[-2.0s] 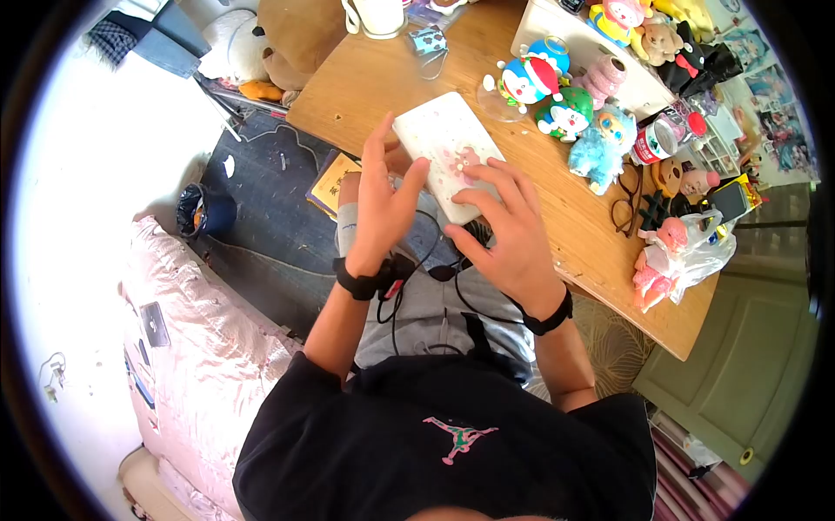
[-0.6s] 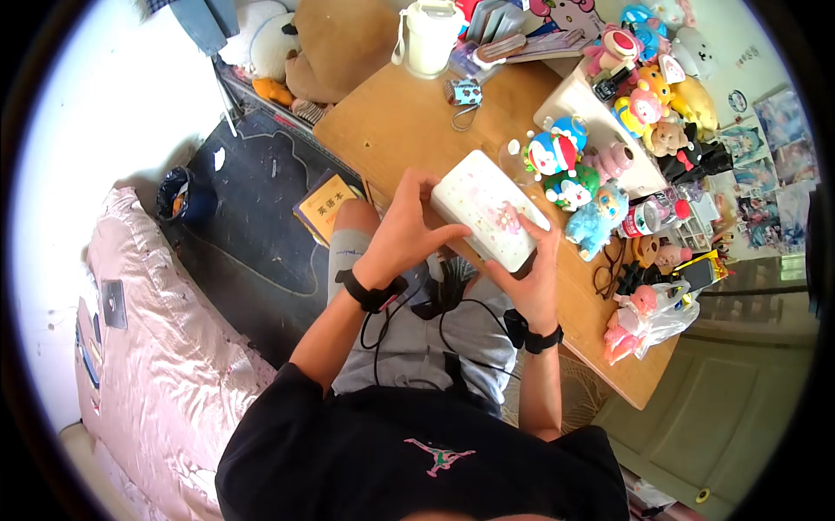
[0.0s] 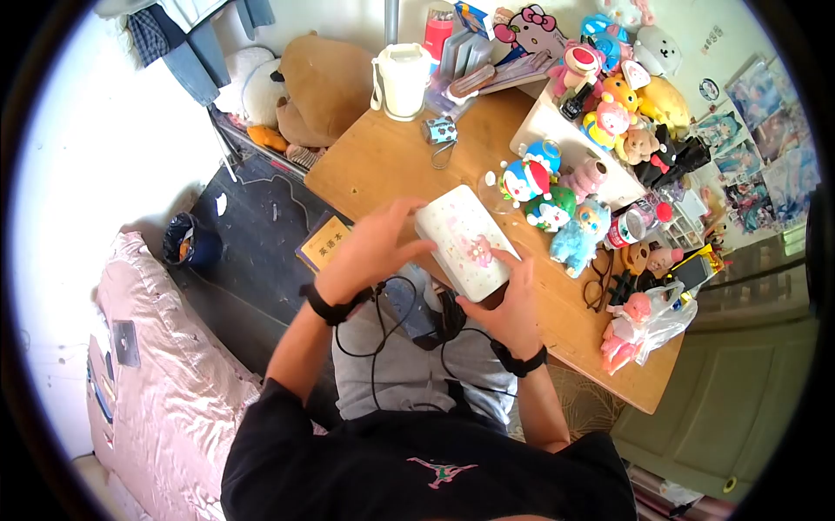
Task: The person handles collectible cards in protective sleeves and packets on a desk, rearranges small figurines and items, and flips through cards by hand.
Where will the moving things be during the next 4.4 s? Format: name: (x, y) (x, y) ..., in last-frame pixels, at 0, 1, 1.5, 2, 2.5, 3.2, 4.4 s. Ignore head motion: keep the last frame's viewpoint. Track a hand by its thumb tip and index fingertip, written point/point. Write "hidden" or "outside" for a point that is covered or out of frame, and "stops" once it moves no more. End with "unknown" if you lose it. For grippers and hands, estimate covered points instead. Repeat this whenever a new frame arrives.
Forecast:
white tin box with pink cartoon print: (467, 242) (467, 241) (466, 241) (470, 241) (502, 266) (530, 273) (496, 76)
stack of purple booklets: (513, 73) (536, 60) (537, 43) (486, 50) (387, 196) (405, 195) (425, 210)
left hand: (430, 246)/(421, 203) (526, 79)/(514, 66) (540, 47)/(520, 38) (484, 62)/(464, 37) (379, 226)/(394, 195) (415, 246)/(426, 209) (493, 79)/(484, 53)
right hand: (465, 299)/(497, 250) (463, 301)/(492, 250) (463, 301)/(492, 250) (471, 299)/(496, 248) (509, 319)/(531, 272) (530, 326)/(553, 273) (478, 214)/(546, 148)

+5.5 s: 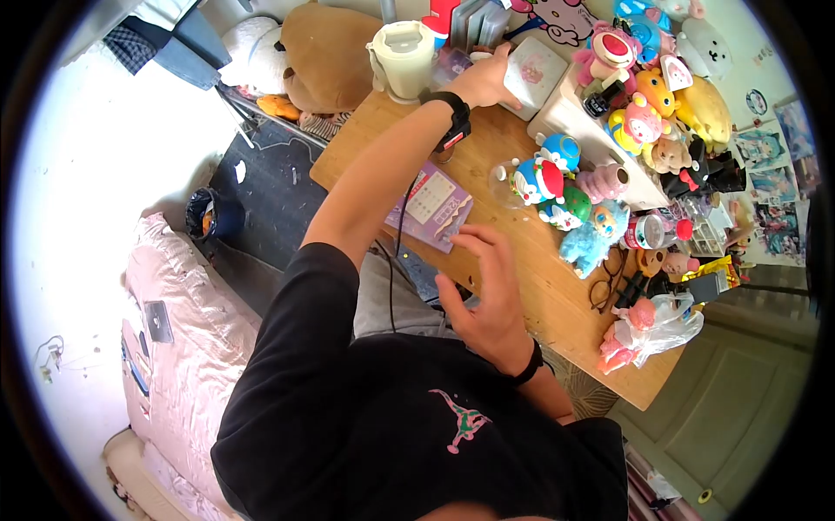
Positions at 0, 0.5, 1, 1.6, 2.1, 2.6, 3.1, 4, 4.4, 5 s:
sleeved anime cards with purple backs: (450, 65) (450, 65) (468, 77) (490, 92) (534, 251) (473, 252) (458, 265) (484, 271) (472, 262) (466, 261)
left hand: (519, 103)/(509, 56) (517, 107)/(532, 59) (475, 85)/(468, 57) (486, 110)/(486, 58) (481, 249)/(554, 220) (447, 224)/(456, 208) (419, 226)/(441, 215) (454, 252)/(462, 223) (444, 251)/(450, 231) (437, 242)/(440, 219)
right hand: (447, 279)/(461, 238) (437, 283)/(438, 251) (446, 306)/(450, 278) (451, 321)/(456, 294) (545, 258)/(546, 230) (504, 270)/(460, 285) (501, 281)/(487, 279) (473, 289)/(448, 277) (470, 292)/(458, 266) (486, 297)/(486, 265)

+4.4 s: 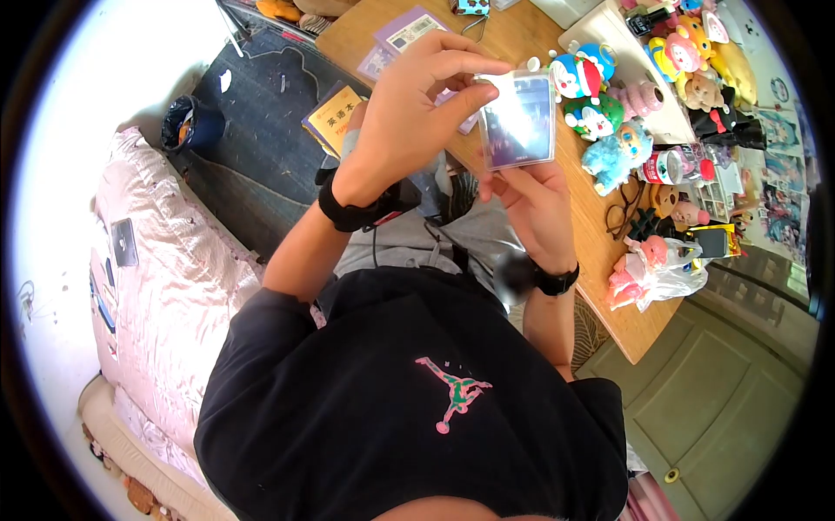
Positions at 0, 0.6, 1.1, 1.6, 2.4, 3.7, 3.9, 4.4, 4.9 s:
sleeved anime cards with purple backs: (518, 120) (511, 118) (518, 119) (516, 120) (513, 128) (503, 112) (510, 119) (513, 128) (495, 137)
left hand: (491, 96)/(504, 72) (478, 92)/(486, 66) (475, 84)/(487, 71) (461, 81)/(456, 66) (456, 93)/(466, 77) (471, 102)/(467, 70) (479, 119)/(482, 76) (484, 130)/(493, 89) (466, 107)/(473, 94)
right hand: (503, 166)/(488, 138) (525, 172)/(526, 135) (535, 167)/(536, 130) (533, 166)/(540, 128) (543, 163)/(550, 145) (522, 172)/(561, 146) (523, 171)/(561, 147) (516, 169)/(559, 148) (507, 170)/(517, 182)

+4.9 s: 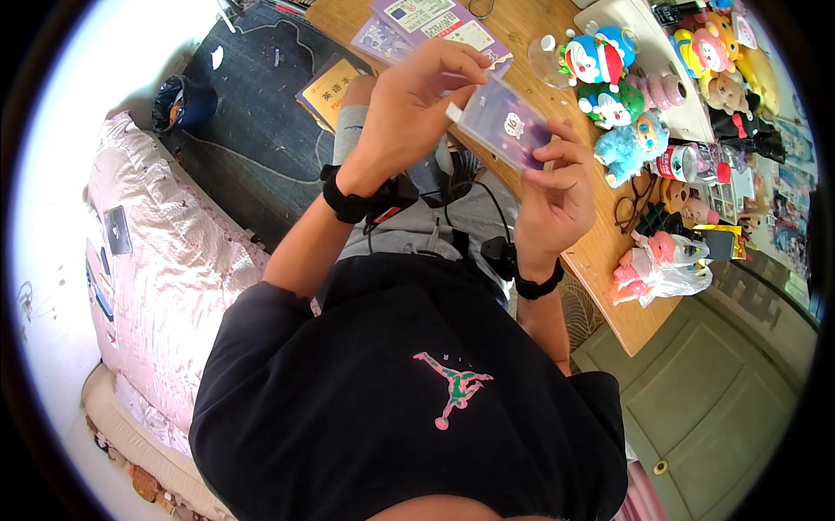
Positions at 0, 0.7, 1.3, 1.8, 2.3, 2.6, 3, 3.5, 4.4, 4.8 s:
sleeved anime cards with purple backs: (506, 124) (534, 120) (514, 113) (513, 111) (510, 116) (505, 117) (469, 86) outside outside outside
left hand: (474, 88)/(483, 74) (481, 99)/(493, 74) (474, 79)/(489, 56) (472, 74)/(485, 58) (477, 82)/(485, 67) (476, 87)/(483, 71) (442, 68)/(437, 38) outside outside outside
right hand: (518, 161)/(529, 176) (518, 153)/(543, 141) (561, 148)/(533, 113) (566, 145)/(528, 112) (539, 148)/(518, 124) (526, 147)/(510, 130) (520, 147)/(511, 124) (521, 148)/(512, 128) stops

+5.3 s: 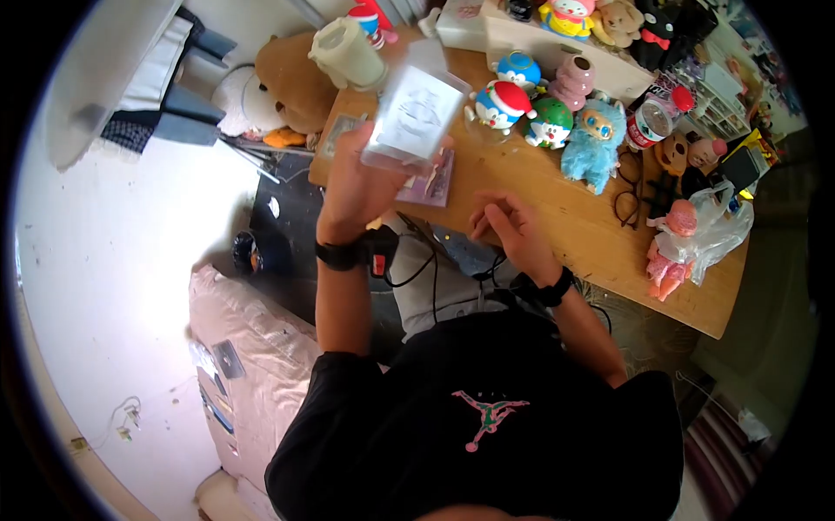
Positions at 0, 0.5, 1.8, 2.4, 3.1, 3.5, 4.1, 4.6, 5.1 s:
sleeved white cards with line drawings: (416, 115) (463, 207) (418, 158) (417, 163) (414, 163) stops
left hand: (371, 116)/(426, 107) (426, 219)/(450, 208) (399, 183)/(388, 165) (401, 181)/(395, 165) (408, 183)/(393, 157) (406, 185)/(389, 160) (405, 184)/(392, 165) (404, 184)/(392, 167) (396, 189)/(383, 172)
right hand: (485, 214)/(472, 202) (477, 192)/(482, 170) (434, 163)/(425, 164) (444, 160)/(427, 172) (433, 173)/(426, 175) stops

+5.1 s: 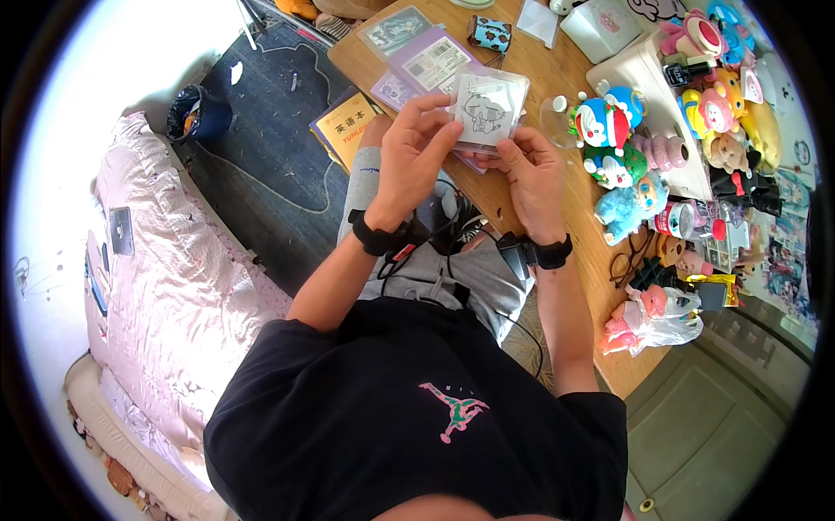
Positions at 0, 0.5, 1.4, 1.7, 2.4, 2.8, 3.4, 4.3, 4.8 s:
sleeved white cards with line drawings: (487, 109) (413, 58) (389, 31) stops
sleeved portrait photo cards: (538, 22) (538, 22) (538, 22) (544, 12) (568, 59) (516, 95) (523, 105) (518, 122) (517, 123)
left hand: (458, 128)/(452, 100) (390, 83)/(382, 58) (550, 52)/(541, 34) (555, 42)/(552, 39) (566, 23)/(566, 14) (513, 45)/(507, 42) (529, 76)/(537, 66) (529, 89)/(546, 87) (529, 86)/(543, 86)
right hand: (502, 139)/(494, 132) (510, 137)/(496, 130) (515, 132)/(495, 134) (520, 131)/(501, 134) (527, 130)/(512, 120) (533, 145)/(522, 121) (504, 157)/(500, 148) (490, 176)/(491, 161) (491, 178)/(490, 160)

